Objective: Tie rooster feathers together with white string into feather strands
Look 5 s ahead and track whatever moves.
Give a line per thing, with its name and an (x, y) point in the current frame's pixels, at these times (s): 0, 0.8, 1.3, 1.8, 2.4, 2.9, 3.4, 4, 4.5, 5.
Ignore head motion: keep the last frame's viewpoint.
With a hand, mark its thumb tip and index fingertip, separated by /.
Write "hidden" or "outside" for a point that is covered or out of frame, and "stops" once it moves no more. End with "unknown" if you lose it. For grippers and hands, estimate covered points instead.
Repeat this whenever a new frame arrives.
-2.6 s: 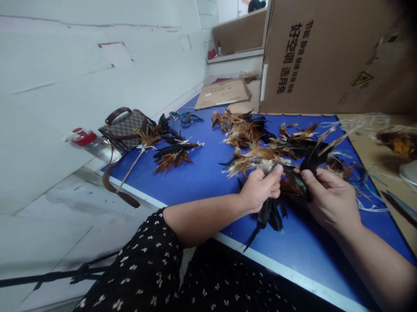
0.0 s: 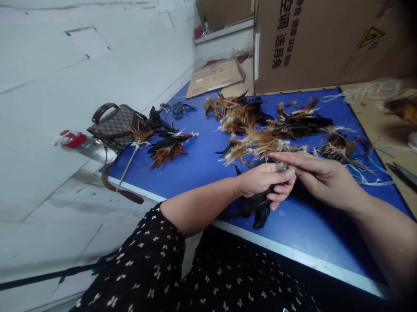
black rooster feather bundle: (263, 196) (267, 176) (272, 175) (285, 175) (280, 178) (283, 186) (279, 177) (272, 194) (258, 193) (264, 192)
left hand: (303, 172)/(289, 184) (273, 136)/(272, 154) (272, 143)/(276, 158) (287, 148)/(292, 153) (284, 147)/(285, 151) (289, 152)/(287, 159) (273, 137)/(274, 146) (298, 164)/(298, 172) (301, 165)/(290, 175) (305, 167)/(290, 176)
right hand: (293, 165)/(274, 156) (287, 161)/(277, 145) (266, 173)/(264, 164) (280, 160)/(286, 172) (274, 166)/(282, 180) (300, 149)/(301, 150) (327, 138)/(326, 132) (295, 161)/(285, 148) (290, 164)/(278, 152) (293, 160)/(288, 162)

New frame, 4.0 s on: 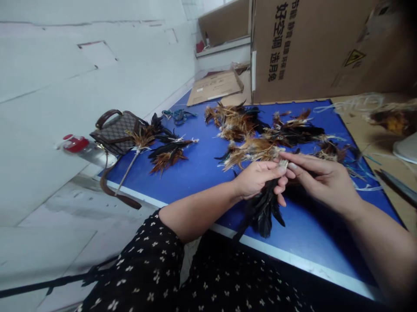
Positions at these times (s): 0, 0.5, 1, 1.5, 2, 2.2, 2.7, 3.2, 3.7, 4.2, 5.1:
black rooster feather bundle: (268, 198) (255, 197) (261, 196) (257, 194) (261, 194) (269, 192) (260, 197) (259, 197) (255, 190) (259, 192) (257, 193)
piece of white string: hidden hidden outside outside outside outside outside (305, 160) (268, 160) (274, 175) (271, 177)
left hand: (292, 170)/(293, 177) (294, 170)/(286, 180) (298, 172)/(286, 181) (291, 163)/(287, 173) (295, 167)/(282, 175) (295, 164)/(282, 175) (297, 163)/(277, 175) (288, 160)/(286, 165) (277, 152)/(272, 161) (285, 160)/(280, 166) (288, 161)/(278, 168)
right hand: (290, 166)/(280, 154) (286, 170)/(274, 158) (288, 166)/(283, 168) (286, 166)/(279, 155) (286, 166)/(276, 152) (316, 154)/(310, 152) outside (317, 160)/(318, 160) (279, 162)/(280, 163) (281, 167)/(280, 171) (284, 166)/(284, 167)

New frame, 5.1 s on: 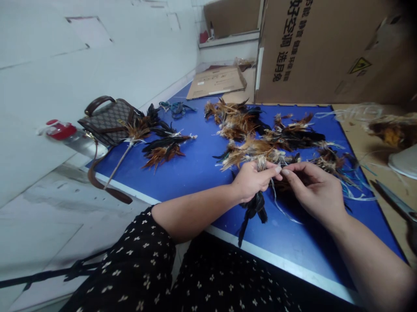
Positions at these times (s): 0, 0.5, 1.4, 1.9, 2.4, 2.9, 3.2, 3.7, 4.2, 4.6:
black rooster feather bundle: (255, 197) (252, 199) (256, 196) (255, 199) (259, 197) (259, 189) (255, 192) (257, 193) (254, 195) (249, 197)
piece of white string: (273, 184) (276, 189) (280, 184) (280, 188) (289, 168) (283, 176) (275, 188) (276, 186) (273, 186) (270, 190)
left hand: (289, 167)/(278, 173) (293, 176)/(276, 176) (292, 168)/(278, 174) (294, 174)/(280, 177) (290, 166)/(287, 171) (287, 177)/(282, 177) (292, 172)/(280, 173) (291, 172)/(282, 172) (285, 172)/(277, 175) (281, 177)/(273, 177)
right hand: (284, 171)/(284, 172) (284, 177)/(276, 170) (289, 172)/(286, 164) (290, 173)/(288, 178) (299, 166)/(297, 169) (286, 172)/(285, 176) (286, 174)/(283, 165) (283, 175)/(283, 168) (284, 175)/(287, 180) (281, 182)/(280, 183)

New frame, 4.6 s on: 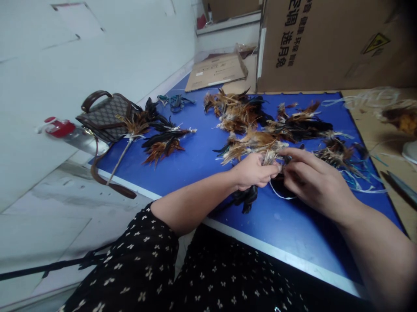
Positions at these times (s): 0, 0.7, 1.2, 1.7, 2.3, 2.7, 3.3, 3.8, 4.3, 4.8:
black rooster feather bundle: (251, 191) (254, 191) (254, 190) (253, 191) (254, 180) (257, 180) (257, 191) stops
piece of white string: (272, 184) (275, 181) (274, 179) (274, 178) (276, 182) (284, 174) (277, 175) (280, 166) stops
left hand: (284, 170)/(275, 170) (294, 165)/(280, 166) (293, 162)/(278, 163) (290, 166)/(274, 168) (284, 167)/(280, 170) (284, 172)/(285, 172) (296, 160)/(282, 165) (297, 160)/(278, 166) (299, 160)/(276, 166) (293, 163)/(281, 165)
right hand: (284, 176)/(283, 176) (287, 164)/(293, 169) (285, 167)/(283, 164) (287, 171)/(285, 170) (287, 171)/(290, 176) (286, 169)/(288, 172) (285, 164)/(286, 165) (289, 165)/(292, 162) (288, 165)/(288, 164) (289, 166)/(290, 169)

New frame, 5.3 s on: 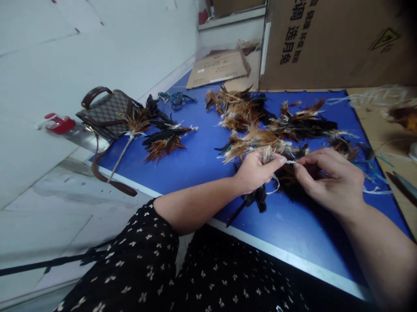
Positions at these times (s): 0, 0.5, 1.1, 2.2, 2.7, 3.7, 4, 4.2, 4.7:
black rooster feather bundle: (257, 191) (253, 187) (258, 190) (254, 179) (252, 180) (261, 191) (260, 195) stops
piece of white string: (287, 163) (289, 159) (300, 164) (289, 155) (292, 155) (295, 163) (292, 169) stops
left hand: (294, 160)/(282, 161) (288, 154)/(274, 158) (302, 165)/(283, 168) (281, 147)/(276, 147) (280, 150)/(270, 147) (298, 164)/(291, 171) (300, 173)/(292, 180) stops
right hand: (296, 166)/(299, 168) (304, 164)/(303, 163) (313, 160)/(319, 163) (304, 158)/(300, 168) unknown

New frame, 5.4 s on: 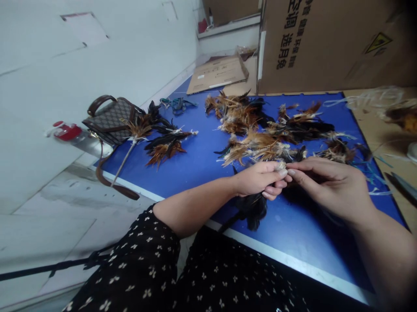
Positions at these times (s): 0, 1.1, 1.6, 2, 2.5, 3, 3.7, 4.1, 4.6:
black rooster feather bundle: (256, 198) (253, 198) (250, 198) (254, 196) (254, 184) (254, 184) (249, 177) (247, 181) (252, 191)
piece of white string: (287, 170) (287, 170) (292, 179) (290, 173) (287, 163) (288, 166) (290, 161) (299, 161) (293, 171)
left hand: (293, 172)/(288, 180) (294, 174)/(288, 183) (296, 181)/(287, 187) (306, 181)/(284, 181) (289, 158)/(287, 162) (288, 158)/(286, 164) (278, 154)/(279, 157) (283, 161)/(283, 165) (296, 186)/(296, 189)
right hand: (292, 171)/(287, 169) (289, 172)/(280, 166) (286, 174)/(278, 165) (285, 170)/(289, 172) (292, 166)/(290, 166) (292, 165)/(294, 174) (302, 163)/(302, 169) (312, 158)/(312, 165) (293, 157)/(296, 165)

